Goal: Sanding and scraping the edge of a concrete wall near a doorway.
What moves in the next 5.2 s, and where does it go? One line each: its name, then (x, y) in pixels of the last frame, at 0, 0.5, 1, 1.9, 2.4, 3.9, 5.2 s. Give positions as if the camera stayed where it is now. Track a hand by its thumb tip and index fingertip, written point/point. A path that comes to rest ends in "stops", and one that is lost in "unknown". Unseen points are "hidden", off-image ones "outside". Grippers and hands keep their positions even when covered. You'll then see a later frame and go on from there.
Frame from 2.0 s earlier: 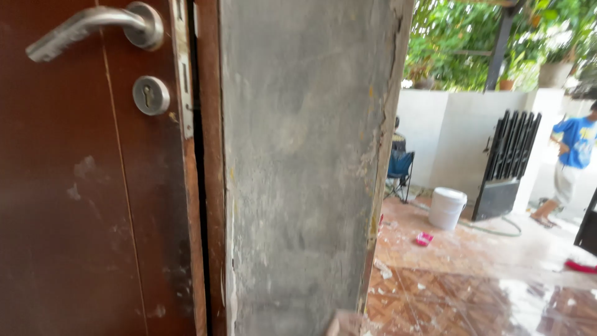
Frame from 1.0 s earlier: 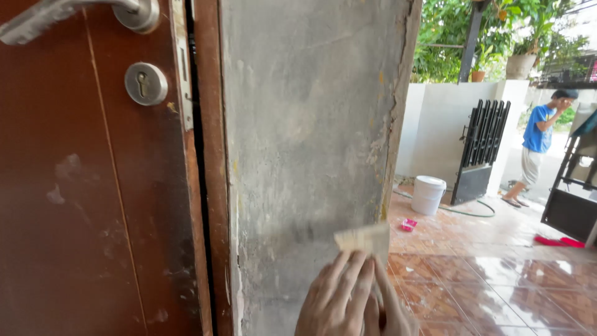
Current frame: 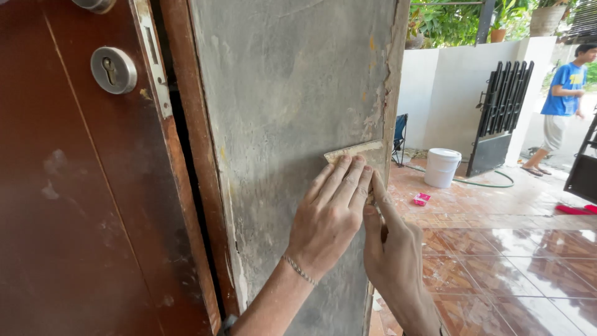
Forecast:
metal putty knife scraper: (356, 154) (355, 150) (405, 97) (361, 165) (356, 158) (355, 140) (444, 261)
left hand: (355, 194)/(367, 167) (353, 192)/(366, 159) (384, 177)/(399, 151) (359, 166)/(360, 177) (352, 160)/(355, 175) (356, 139)/(360, 160) (372, 124)/(367, 132)
right hand: (371, 206)/(378, 173) (373, 203)/(379, 165) (418, 135)/(429, 102) (375, 207)/(383, 173) (371, 204)/(378, 168) (375, 184)/(377, 151) (455, 301)/(456, 274)

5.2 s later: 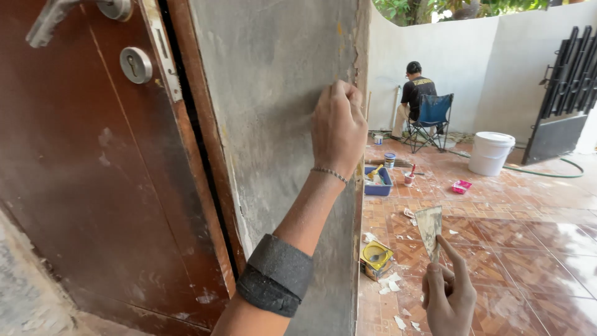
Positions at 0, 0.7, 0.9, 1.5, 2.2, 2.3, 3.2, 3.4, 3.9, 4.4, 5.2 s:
metal putty knife scraper: (430, 228) (419, 219) (383, 166) (333, 111) (336, 109) (337, 107) (419, 136) (429, 168) (443, 204) (430, 220) (428, 235)
left hand: (355, 89)/(352, 97) (343, 93)/(350, 93) (317, 104)/(335, 105) (332, 109)/(336, 130) (336, 108)/(340, 128) (336, 105)/(342, 127) (343, 95)/(346, 86) (355, 95)/(358, 85) (362, 89)/(358, 93) (351, 89)/(344, 89) (362, 90)/(357, 95)
right hand: (433, 263)/(441, 240) (424, 258)/(434, 228) (389, 206)/(407, 171) (349, 153)/(358, 118) (352, 148)/(361, 112) (351, 150)/(362, 115) (420, 176)/(435, 143) (431, 211)/(447, 176) (447, 245)/(460, 212) (439, 261)/(449, 227) (441, 273)/(447, 243)

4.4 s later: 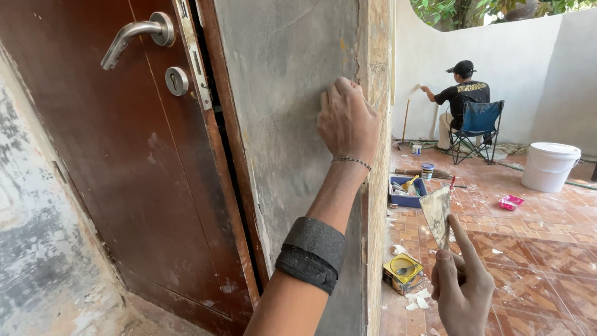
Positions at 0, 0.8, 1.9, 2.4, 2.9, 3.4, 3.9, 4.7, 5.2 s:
metal putty knife scraper: (437, 212) (437, 229) (421, 244) (413, 248) (425, 249) (378, 156) (338, 107) (339, 109) (340, 116)
left hand: (358, 89)/(352, 89) (368, 89)/(364, 94) (352, 83)/(355, 90) (365, 88)/(364, 91) (385, 90)/(370, 85) (314, 114)/(337, 124) (339, 105)/(347, 126) (343, 108)/(347, 116) (351, 116)/(352, 128)
right hand: (444, 251)/(456, 219) (448, 265)/(456, 237) (432, 275)/(441, 254) (424, 278)/(433, 256) (437, 282)/(446, 257) (385, 191)/(405, 152) (353, 148)/(360, 113) (358, 152)/(362, 113) (353, 155)/(366, 121)

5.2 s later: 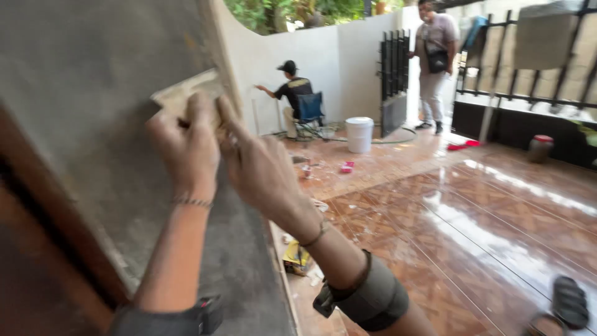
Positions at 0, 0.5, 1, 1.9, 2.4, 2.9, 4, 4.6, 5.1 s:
metal putty knife scraper: (191, 96) (212, 105) (211, 114) (220, 132) (214, 132) (233, 124) (253, 118) (262, 122) (253, 122)
left hand: (205, 94)/(211, 109) (216, 104)/(229, 127) (218, 108)/(230, 133) (228, 131)/(240, 153) (221, 128)/(234, 150) (245, 121)/(253, 133) (240, 117)/(238, 139) (252, 116)/(249, 128) (230, 117)/(236, 143)
right hand: (226, 141)/(226, 96) (240, 148)/(239, 105) (245, 162)/(238, 113) (250, 176)/(248, 134) (245, 176)/(241, 133) (260, 169)/(262, 126) (261, 156)/(264, 114) (268, 156)/(270, 121) (256, 157)/(252, 115)

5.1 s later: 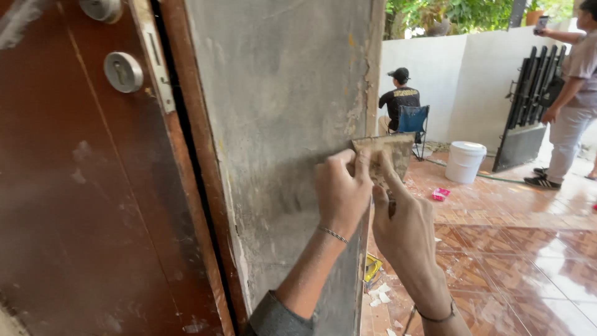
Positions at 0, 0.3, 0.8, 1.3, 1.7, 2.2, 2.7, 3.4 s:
metal putty knife scraper: (384, 155) (376, 130) (375, 128) (376, 113) (378, 104) (376, 105) (378, 101) (379, 100)
left hand: (365, 146)/(360, 170) (359, 128)/(357, 152) (357, 118)/(355, 145) (357, 105)/(356, 131) (359, 108)/(358, 131) (356, 102)/(358, 127) (357, 99)/(354, 124) (361, 105)/(358, 125)
right hand: (378, 188)/(386, 149) (371, 167)/(375, 127) (368, 160)/(377, 122) (370, 145)/(377, 107) (371, 139)/(378, 98) (373, 137)/(379, 101) (375, 134)/(382, 97) (378, 134)/(383, 98)

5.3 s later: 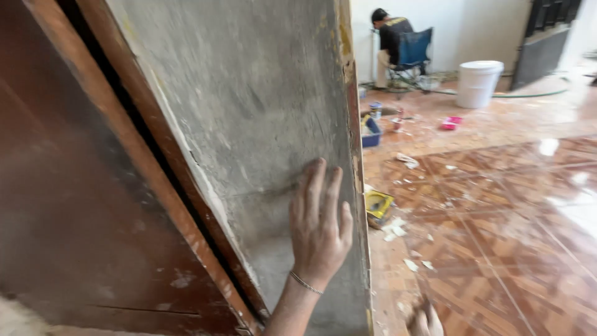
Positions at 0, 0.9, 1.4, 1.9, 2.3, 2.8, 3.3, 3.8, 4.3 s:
folded brown sandpaper: hidden (364, 172) (352, 163) (349, 162) (358, 161) (366, 123) (359, 152) (362, 165) (353, 156)
left hand: (345, 202)/(336, 170) (321, 204)/(327, 193) (303, 207)/(310, 203) (309, 199)/(320, 195) (303, 201)/(312, 199) (291, 206)/(302, 201) stops

